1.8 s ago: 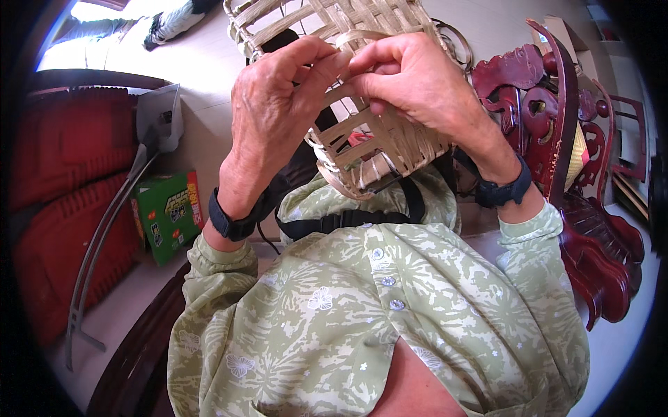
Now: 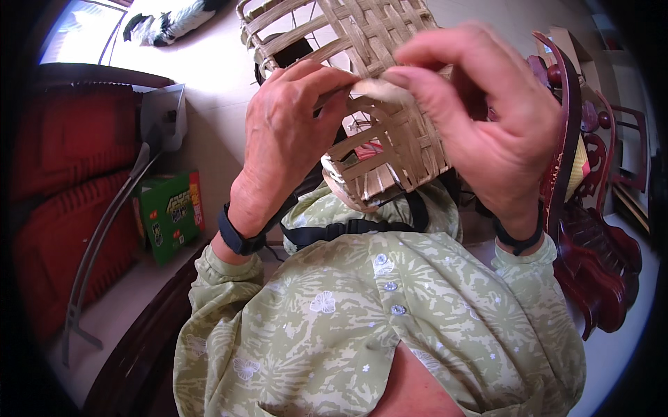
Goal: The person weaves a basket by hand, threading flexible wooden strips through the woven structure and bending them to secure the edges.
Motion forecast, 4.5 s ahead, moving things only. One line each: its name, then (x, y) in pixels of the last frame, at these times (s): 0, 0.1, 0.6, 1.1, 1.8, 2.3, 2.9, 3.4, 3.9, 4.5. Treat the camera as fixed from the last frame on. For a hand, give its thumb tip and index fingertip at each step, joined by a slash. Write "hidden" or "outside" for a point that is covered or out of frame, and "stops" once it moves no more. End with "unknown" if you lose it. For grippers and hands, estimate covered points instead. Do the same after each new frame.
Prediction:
woven basket with wire frame: (365, 102) (365, 103) (367, 105) (370, 111) (364, 101) (370, 102) (369, 101) (367, 95) (374, 90) (377, 92)
long flexible weaving strip: (381, 91) (380, 110) (372, 98) (344, 71) (343, 58) (330, 39) (327, 21) (383, 44) (353, 22) (350, 10)
left hand: (342, 93)/(348, 83) (344, 94)/(350, 84) (341, 84)/(338, 66) (347, 80)/(336, 56) (319, 64)/(318, 42) (332, 59)/(327, 52) (319, 55)/(307, 52) (334, 52)/(324, 52) (337, 32)/(308, 27) (347, 42)/(337, 34)
right hand: (388, 89)/(392, 67) (383, 80)/(389, 58) (371, 63)/(364, 61) (353, 72)/(357, 58) (340, 47)/(337, 62) (342, 25)/(326, 40) (338, 49)/(348, 54) outside outside outside

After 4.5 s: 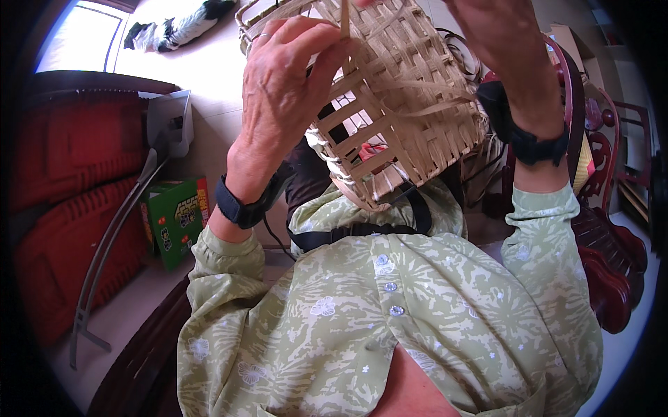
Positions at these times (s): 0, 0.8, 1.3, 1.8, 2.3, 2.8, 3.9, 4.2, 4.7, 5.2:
woven basket with wire frame: (376, 99) (371, 95) (370, 94) (368, 81) (359, 82) (359, 86) (365, 82) (366, 86) (362, 83) (376, 82)
long flexible weaving strip: (345, 21) (382, 39) (419, 27) (363, 18) (328, 33) (318, 42) (327, 43) (316, 57) (290, 24) (298, 29)
left hand: (345, 51)/(335, 43) (336, 47)/(321, 52) (335, 46)/(322, 53) (335, 50)/(327, 46) (304, 49)/(303, 33) (307, 47)/(301, 29) (305, 36)/outside (286, 38)/(269, 2) (283, 17)/(282, 19) (293, 18)/(286, 10)
right hand: outside (392, 128)/(425, 63) (406, 124)/(419, 111) (413, 6)/outside (336, 11)/(338, 36) (335, 43)/(351, 56) (304, 39)/(325, 33) (299, 42)/(319, 43) (299, 22)/(318, 23) (302, 3)/(312, 2)

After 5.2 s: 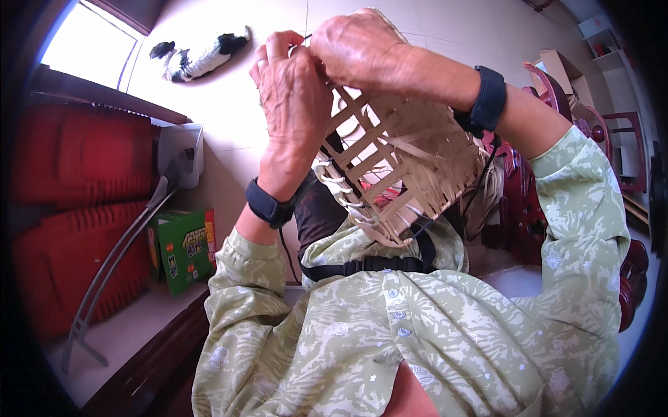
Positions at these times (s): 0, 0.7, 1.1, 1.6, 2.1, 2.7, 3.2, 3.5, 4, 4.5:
long flexible weaving strip: (324, 77) (339, 88) (329, 66) (318, 66) (323, 51) (337, 37) (349, 35) (378, 30) (345, 64) (352, 49)
left hand: (318, 65)/(312, 57) (314, 80)/(320, 58) (329, 78)/(321, 66) (315, 68)/(307, 65) (334, 65)/(325, 63) (323, 59)/(317, 60) (326, 58)/(316, 59) (338, 55)/(327, 55) stops
right hand: (325, 51)/(333, 50) (340, 89)/(377, 86) (326, 54)/(328, 67) (334, 78)/(332, 78) (318, 28)/(323, 50) outside/(339, 13) outside/(336, 1) unknown

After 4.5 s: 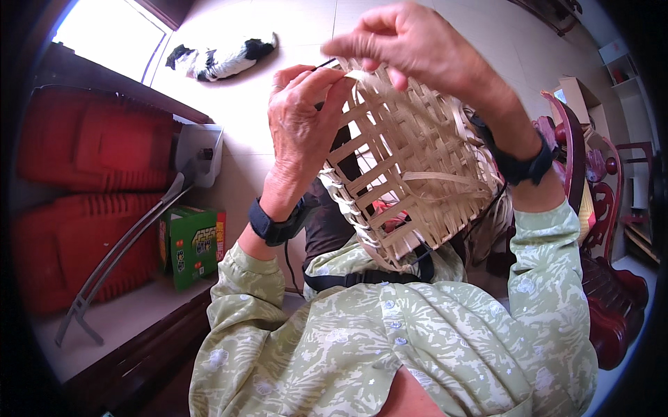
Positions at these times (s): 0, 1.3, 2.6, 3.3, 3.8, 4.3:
woven basket with wire frame: (402, 156) (389, 154) (394, 148) (423, 156) (417, 173) (401, 164)
long flexible weaving strip: (362, 77) (343, 65) (380, 88) (402, 102) (369, 116) (345, 70)
left hand: (348, 83)/(342, 79) (331, 74)/(321, 69) (316, 74)/(314, 70) (370, 84)/(373, 63) (348, 77)/(346, 46) (329, 76)/(333, 57)
right hand: (329, 55)/(351, 61) (363, 53)/(370, 59) (404, 89)/(416, 91) (398, 57)/(417, 66) (351, 82)/(378, 87) (322, 26)/(338, 51)

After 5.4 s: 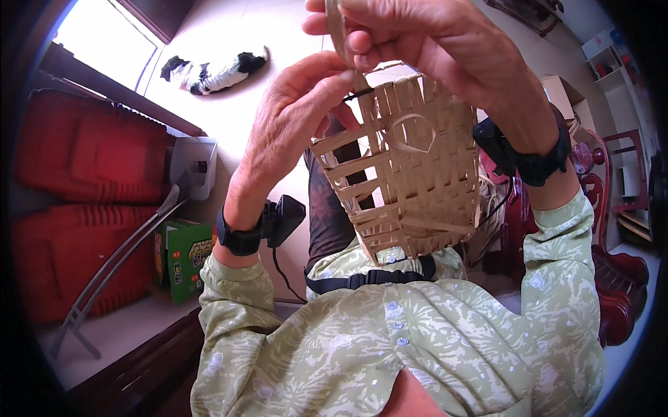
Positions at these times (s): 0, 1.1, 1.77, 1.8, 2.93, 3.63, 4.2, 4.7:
woven basket with wire frame: (402, 165) (400, 154) (396, 155) (396, 153) (401, 152) (400, 157) (414, 172) (402, 158)
long flexible weaving strip: (339, 36) (350, 28) (353, 44) (356, 42) (433, 308) (456, 168) (421, 112) (523, 286)
left hand: (350, 72)/(360, 67) (354, 74)/(360, 70) (352, 74)/(357, 70) (348, 77)/(352, 72) (333, 66)/(341, 60) (331, 72)/(339, 74) (372, 71)/(368, 74) (335, 77)/(342, 70)
right hand: outside/(317, 13) (363, 5)/(354, 10) outside outside unknown

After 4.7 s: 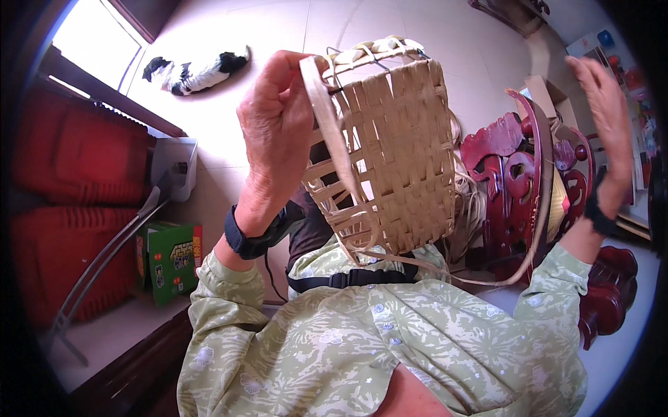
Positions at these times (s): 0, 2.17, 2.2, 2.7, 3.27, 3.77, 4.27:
woven basket with wire frame: (381, 151) (394, 145) (391, 144) (405, 150) (397, 147) (395, 150) (399, 143)
long flexible weaving strip: (511, 276) (497, 89) (492, 83) (397, 83) (461, 31) (405, 39) (500, 49)
left hand: (313, 71)/(320, 64) (325, 75)/(333, 71) (325, 75)/(333, 71) (354, 76)/(356, 73) (328, 77)/(332, 72) (346, 75)/(348, 69) (338, 71)/(343, 68)
right hand: (584, 52)/(582, 48) (595, 49)/(588, 32) (595, 49)/(588, 32) (412, 62)/(411, 61) (522, 21)/(512, 6) (452, 12)/(438, 11) (576, 39)/(571, 28)

